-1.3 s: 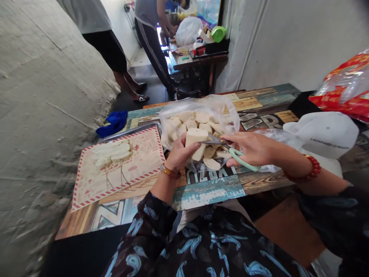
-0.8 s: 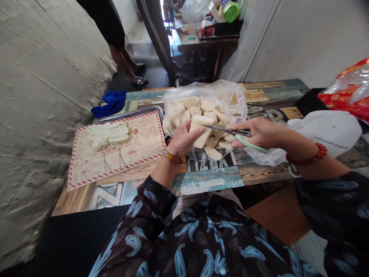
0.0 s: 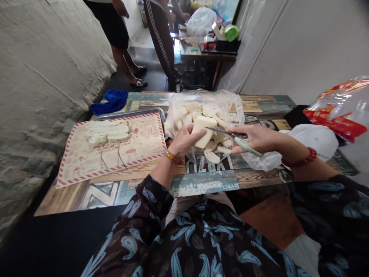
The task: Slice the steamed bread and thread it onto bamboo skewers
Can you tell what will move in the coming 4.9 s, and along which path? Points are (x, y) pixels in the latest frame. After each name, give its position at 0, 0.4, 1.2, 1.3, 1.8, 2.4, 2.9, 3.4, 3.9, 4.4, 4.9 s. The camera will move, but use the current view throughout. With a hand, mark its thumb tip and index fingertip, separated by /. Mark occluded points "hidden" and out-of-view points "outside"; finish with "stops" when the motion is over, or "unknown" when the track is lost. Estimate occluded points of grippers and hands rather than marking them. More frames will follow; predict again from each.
white steamed bread piece: (204, 131) (204, 132) (206, 132) (207, 132) (209, 136) (208, 136) (206, 139) (202, 130) (202, 127) (205, 128) (203, 130)
left hand: (207, 131)/(208, 128) (208, 132)/(208, 129) (207, 132)/(209, 125) (208, 133)/(210, 127) (210, 135)/(212, 131) (210, 136)/(211, 131) (209, 136)/(209, 136) (204, 130)/(205, 122) (205, 131)/(203, 120) (209, 134)/(208, 125) (208, 135)/(208, 126)

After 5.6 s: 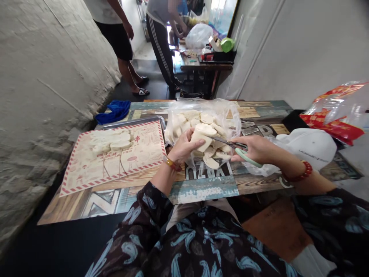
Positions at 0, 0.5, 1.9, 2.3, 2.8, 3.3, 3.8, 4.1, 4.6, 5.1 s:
green-handled scissors: (233, 146) (229, 146) (227, 146) (226, 146) (218, 138) (224, 130) (230, 131) (230, 140) (227, 141) (224, 140)
white steamed bread piece: (202, 137) (204, 137) (204, 140) (204, 141) (199, 138) (197, 133) (195, 130) (196, 130) (195, 128) (198, 132)
left hand: (205, 141)/(204, 131) (209, 142)/(209, 135) (206, 142)/(208, 139) (207, 141)/(209, 137) (203, 137)/(204, 133) (200, 136)/(199, 127) (199, 135)/(196, 125) (198, 135)/(197, 125) (198, 133)/(198, 126) (204, 135)/(201, 131)
right hand: (231, 158)/(229, 144) (224, 161)/(220, 144) (223, 154)/(222, 145) (222, 158)/(218, 143) (214, 146)/(215, 145) (217, 137)/(220, 139) (224, 142)/(222, 131) (225, 154)/(223, 137) (222, 155)/(221, 136) (220, 154)/(219, 138)

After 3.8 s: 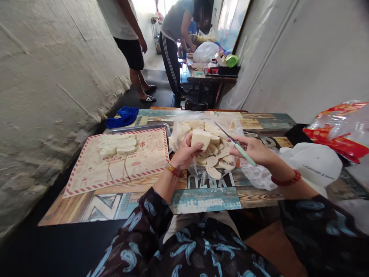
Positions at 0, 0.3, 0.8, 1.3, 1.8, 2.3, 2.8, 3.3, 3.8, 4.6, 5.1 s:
green-handled scissors: (234, 142) (234, 151) (231, 151) (228, 150) (230, 150) (230, 151) (230, 153) (233, 152) (229, 153) stops
white steamed bread piece: (200, 139) (201, 138) (200, 137) (202, 140) (203, 140) (204, 141) (204, 144) (205, 143) (207, 146) (207, 148) (207, 150)
left hand: (204, 144)/(201, 134) (203, 144)/(201, 134) (203, 142)/(203, 135) (208, 144)/(206, 139) (207, 144)/(206, 140) (208, 146)/(208, 141) (207, 147)/(208, 144) (205, 145)/(207, 143) (209, 148)/(212, 148) (207, 146)/(208, 152) (209, 147)/(209, 151)
right hand: (227, 152)/(226, 141) (229, 164)/(226, 147) (225, 165)/(225, 146) (223, 163)/(223, 147) (225, 165)/(223, 149) (226, 163)/(224, 150) (227, 162)/(227, 156) (232, 167)/(227, 152) (224, 164)/(220, 154) (223, 162)/(220, 154) (223, 166)/(220, 153)

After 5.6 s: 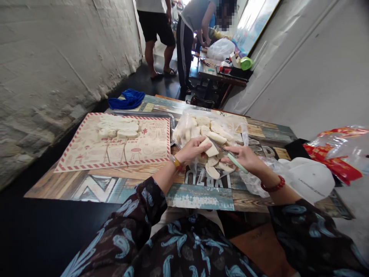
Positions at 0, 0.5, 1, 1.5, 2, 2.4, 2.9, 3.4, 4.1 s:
white steamed bread piece: (210, 147) (207, 139) (211, 137) (211, 139) (212, 138) (210, 135) (213, 138) stops
left hand: (215, 145)/(213, 148) (212, 143)/(209, 136) (214, 143)/(211, 133) (216, 145)/(211, 138) (214, 144)/(213, 141) (213, 140)/(211, 137) (215, 145)/(213, 143) (214, 144)/(212, 142) (216, 145)/(211, 146)

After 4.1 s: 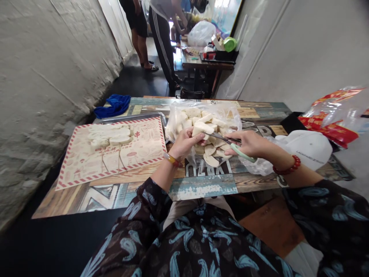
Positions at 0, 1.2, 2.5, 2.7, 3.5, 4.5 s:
right hand: (224, 153)/(222, 140) (226, 162)/(222, 140) (225, 155)/(224, 147) (224, 152)/(224, 143) (222, 154)/(219, 142) (219, 154)/(218, 138)

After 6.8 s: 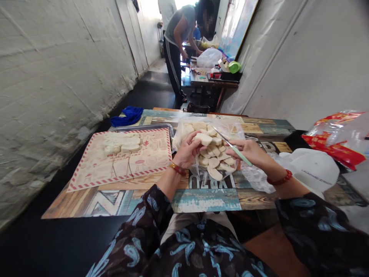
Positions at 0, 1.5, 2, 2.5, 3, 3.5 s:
green-handled scissors: (231, 146) (234, 155) (231, 155) (232, 153) (237, 152) (232, 154)
left hand: (202, 140)/(201, 133) (203, 141)/(202, 132) (203, 140)/(203, 135) (208, 144)/(204, 137) (209, 147)/(207, 138) (206, 143)/(203, 133)
right hand: (224, 153)/(223, 149) (232, 167)/(231, 154) (226, 169)/(224, 151) (228, 164)/(226, 150) (237, 163)/(231, 148) (225, 165)/(226, 149)

